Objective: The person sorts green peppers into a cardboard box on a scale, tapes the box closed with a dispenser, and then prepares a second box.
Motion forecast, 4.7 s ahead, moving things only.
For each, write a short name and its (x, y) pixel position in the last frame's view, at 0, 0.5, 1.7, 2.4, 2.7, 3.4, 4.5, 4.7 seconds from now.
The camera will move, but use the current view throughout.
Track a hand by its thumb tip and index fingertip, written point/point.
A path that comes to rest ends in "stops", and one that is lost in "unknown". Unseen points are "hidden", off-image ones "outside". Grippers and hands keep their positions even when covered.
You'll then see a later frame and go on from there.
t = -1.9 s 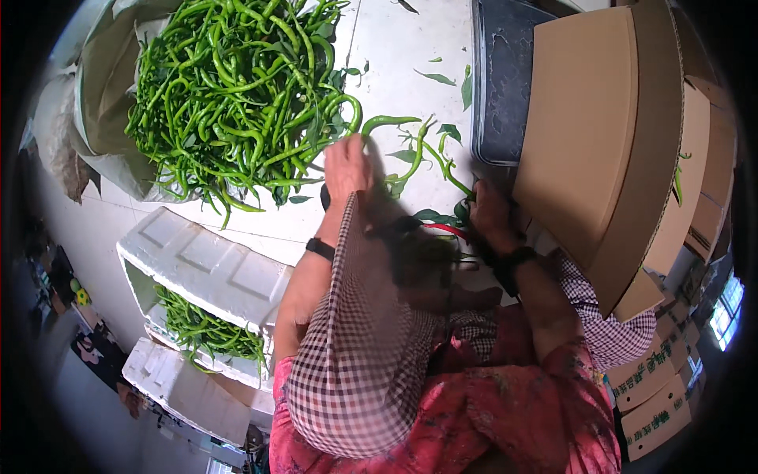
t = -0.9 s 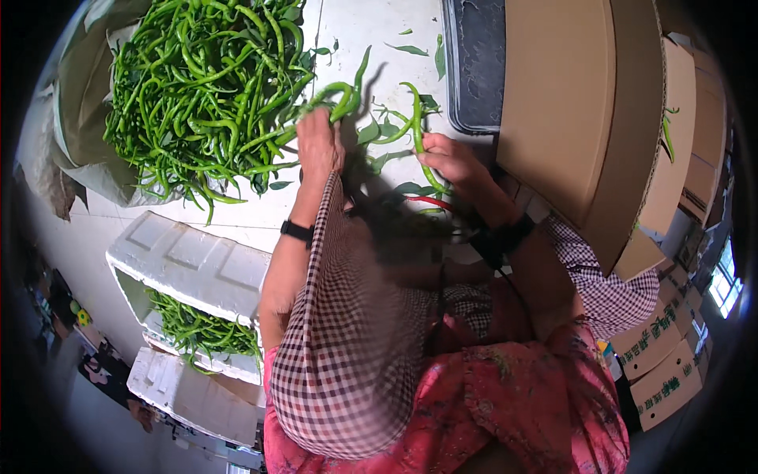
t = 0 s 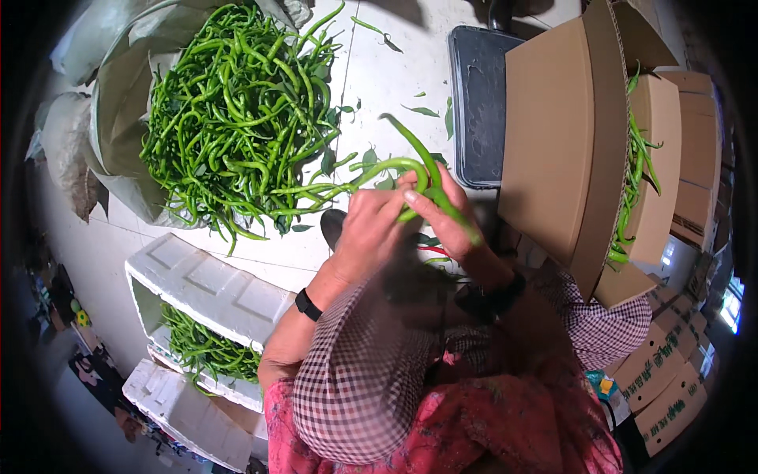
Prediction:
bunch of curved green peppers: (411, 184) (410, 199) (437, 179) (685, 159) (626, 106) (625, 124) (642, 196) (621, 201)
left hand: (398, 221)/(408, 190) (400, 202)/(393, 159) (366, 182)/(380, 178) (347, 182)/(356, 171) (346, 183)/(352, 174) (363, 199)/(367, 194) (374, 215)/(375, 213) (370, 217)/(371, 215)
right hand: (412, 191)/(413, 179) (419, 203)/(423, 189) (458, 165)/(421, 151) (711, 147)/(693, 121) (648, 97)/(633, 87) (637, 111)/(627, 109) (645, 178)/(641, 173) (629, 185)/(623, 179)

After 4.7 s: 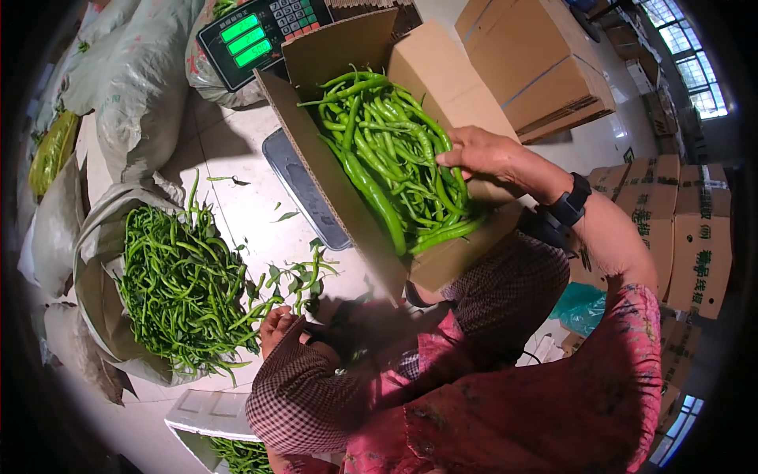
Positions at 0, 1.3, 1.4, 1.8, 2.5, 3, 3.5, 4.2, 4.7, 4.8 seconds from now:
pepper leaves and scraps: (298, 280) (298, 280) (298, 280) (298, 280) (311, 271) (349, 306) (317, 314) stops
handful of green peppers: hidden hidden hidden hidden hidden hidden (352, 304) (358, 297) (325, 290) (318, 289)
left hand: (288, 314)/(290, 311) (291, 315)/(295, 316) (291, 315)/(294, 315) (290, 320)/(295, 320) (315, 282)/(298, 260) (348, 311)/(351, 307) (267, 331)/(263, 324) (269, 338)/(265, 325) (288, 306)/(285, 298) (297, 310)/(296, 300)
right hand: (441, 153)/(438, 152) (459, 195)/(460, 187) (459, 207)/(455, 195) (487, 208)/(485, 198) (357, 315)/(355, 311) (378, 301)/(370, 293) (367, 307)/(368, 300) (374, 296)/(378, 296) (337, 296)/(329, 289) (337, 293)/(330, 286)

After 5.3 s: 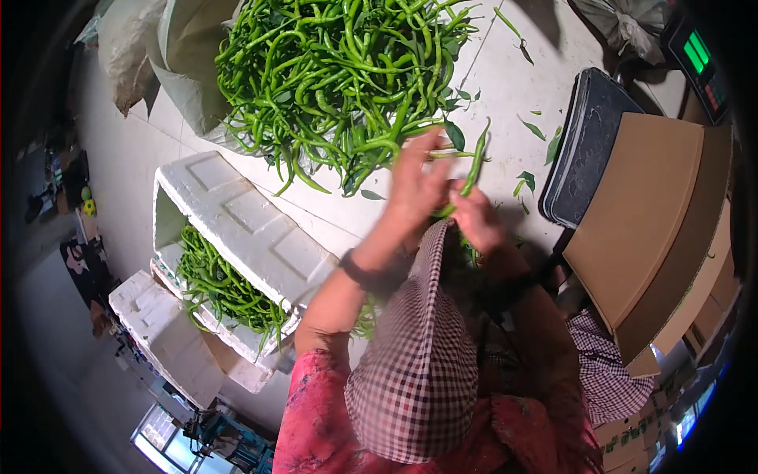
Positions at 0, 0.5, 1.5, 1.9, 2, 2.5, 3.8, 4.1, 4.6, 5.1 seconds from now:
handful of green peppers: (474, 169) (501, 158) (551, 160) (500, 177) (503, 176) (450, 183) (534, 192) (537, 181) (524, 167) (558, 173)
bunch of thin green peppers: hidden hidden hidden (417, 147) (417, 147) hidden (449, 135) (457, 157) (472, 177) (472, 208)
left hand: (442, 156)/(434, 131) (389, 142)/(390, 126) (428, 191)/(427, 181) (353, 146)/(348, 146) (352, 147)/(350, 150) (377, 166)/(386, 154) (440, 164)/(446, 148) (457, 177)/(467, 156) (475, 182)/(489, 172) (478, 203)/(487, 203)
right hand: (462, 189)/(453, 178) (502, 175)/(491, 170) (529, 184)/(521, 174) (484, 212)/(479, 208) (484, 214)/(480, 209) (432, 217)/(424, 206) (513, 206)/(505, 202) (524, 194)/(511, 179) (504, 172)/(489, 170) (540, 190)/(533, 184)

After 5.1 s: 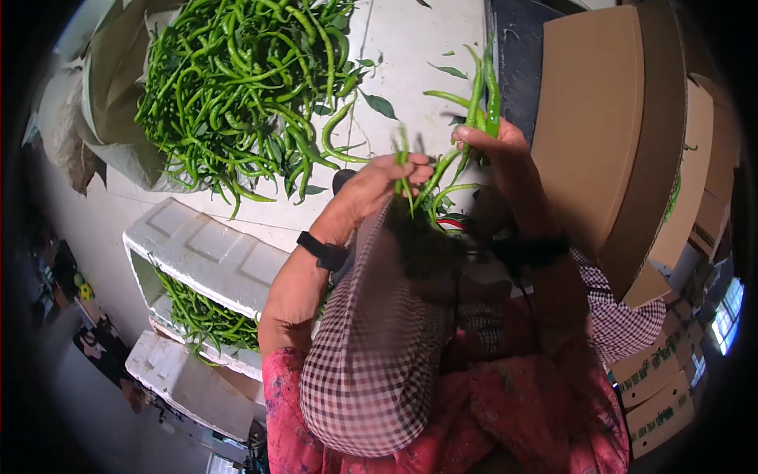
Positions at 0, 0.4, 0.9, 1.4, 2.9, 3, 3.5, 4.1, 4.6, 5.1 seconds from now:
handful of green peppers: (480, 107) (462, 125) (466, 132) (501, 143) (712, 228) (705, 227) (676, 201) hidden hidden hidden
bunch of thin green peppers: (404, 172) (407, 159) (400, 185) (413, 151) hidden hidden hidden hidden hidden hidden
large curved green pepper: hidden hidden hidden hidden hidden hidden hidden (643, 232) (685, 268) (673, 240)
left hand: (410, 165)/(422, 161) (412, 134)/(438, 136) (420, 143)/(431, 145) (408, 91)/(442, 97) (691, 174)/(684, 116) (686, 175)/(693, 128) (680, 193)/(697, 173) (639, 209)/(651, 204) (685, 244)/(677, 231) (680, 220)/(670, 216)
right hand: (463, 131)/(458, 128) (453, 151)/(429, 134) (457, 170)/(448, 147) (476, 177)/(469, 157) (721, 223)/(707, 197) (710, 224)/(694, 203) (665, 246)/(666, 226) (653, 246)/(646, 229) (716, 259)/(705, 221) (671, 263)/(661, 238)

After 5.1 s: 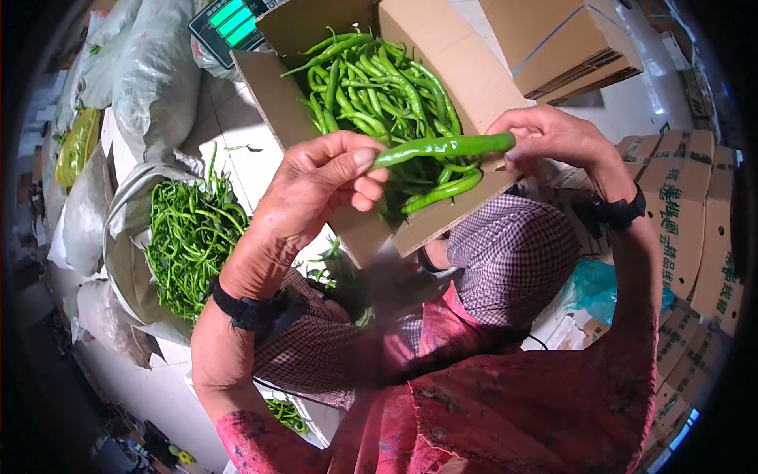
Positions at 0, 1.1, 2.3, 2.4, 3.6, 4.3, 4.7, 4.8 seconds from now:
open cardboard box: (379, 121) (379, 121) (379, 121) (379, 121) (342, 148) (336, 133) stops
large curved green pepper: (448, 146) (445, 156) (430, 149) (366, 186) stops
left hand: (367, 151)/(382, 151) (385, 184)/(393, 166) (351, 138)/(356, 105) (329, 120)/(310, 76) (268, 179)/(268, 181) (237, 166)/(225, 138) (334, 280)/(336, 238) (333, 276)/(338, 240)
right hand: (509, 150)/(485, 143) (504, 163)/(494, 152) (462, 170)/(450, 148) (468, 150)/(458, 123) (454, 140)/(459, 147) (464, 97)/(476, 113) (372, 141)/(387, 136) (357, 152)/(369, 141)

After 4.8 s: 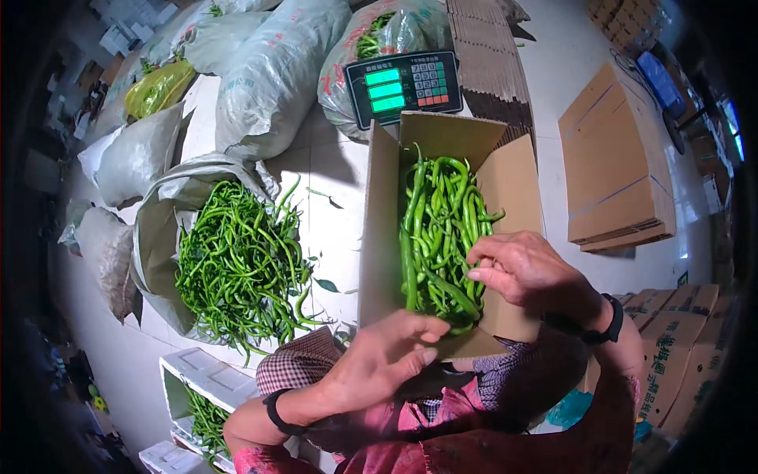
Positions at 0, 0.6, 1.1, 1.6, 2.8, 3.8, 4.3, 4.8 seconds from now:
open cardboard box: (450, 235) (450, 235) (450, 235) (450, 235) (450, 235) (450, 235) (445, 257) (442, 251)
left hand: (432, 355)/(442, 330) (417, 335)/(425, 316) (404, 306)/(415, 273) (406, 291)/(410, 278) (426, 295)/(443, 263) (428, 204)/(435, 192) (439, 252)/(446, 186) (432, 260)/(445, 193)
right hand: (477, 272)/(483, 265) (456, 256)/(448, 223) (451, 249)/(444, 225) (406, 233)/(405, 195) (452, 215)/(459, 199) (407, 249)/(408, 227) (461, 358)/(452, 314) (461, 314)/(452, 284)

